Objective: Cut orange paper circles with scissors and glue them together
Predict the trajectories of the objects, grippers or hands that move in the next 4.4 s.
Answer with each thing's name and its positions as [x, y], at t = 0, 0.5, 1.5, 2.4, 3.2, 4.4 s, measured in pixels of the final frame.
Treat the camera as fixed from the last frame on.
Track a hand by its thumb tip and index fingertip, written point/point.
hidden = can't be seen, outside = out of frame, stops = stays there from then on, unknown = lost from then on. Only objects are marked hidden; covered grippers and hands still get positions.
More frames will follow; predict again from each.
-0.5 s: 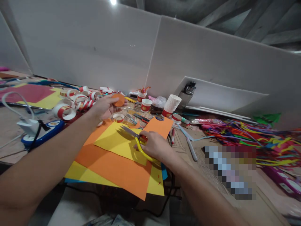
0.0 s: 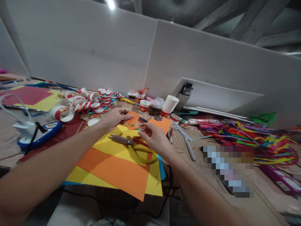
yellow and red handled scissors: [134, 145] [134, 145] [144, 126] stops
orange paper circle: [132, 117] [137, 122] [120, 104] [130, 114] stops
left hand: [136, 117]/[133, 116] [139, 120]/[135, 123] [126, 103]/[125, 103] [136, 114]/[135, 111] stops
right hand: [138, 134]/[138, 127] [139, 128]/[141, 121] [141, 135]/[137, 122] [136, 131]/[140, 132] [136, 132]/[138, 131] [137, 132]/[138, 131]

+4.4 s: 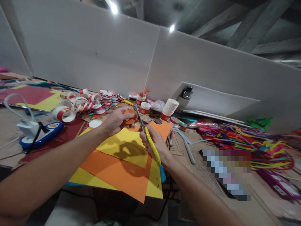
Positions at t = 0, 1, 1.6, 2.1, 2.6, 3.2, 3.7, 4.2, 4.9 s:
orange paper circle: [130, 116] [132, 117] [132, 118] [131, 116] [130, 114] [119, 105] [130, 116] stops
left hand: [138, 115]/[135, 115] [137, 114]/[134, 115] [139, 115]/[135, 115] [138, 115]/[135, 114] [133, 109]/[134, 112] [119, 101]/[119, 101] [134, 112]/[128, 114] [135, 115]/[129, 116] [135, 114]/[131, 116]

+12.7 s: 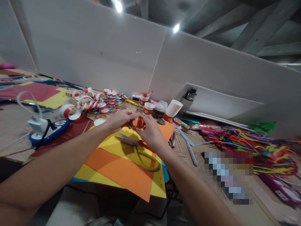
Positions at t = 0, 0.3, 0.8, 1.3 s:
left hand: [141, 114]/[136, 119] [121, 116]/[117, 117] [133, 119]/[131, 117] [141, 116]/[140, 118]

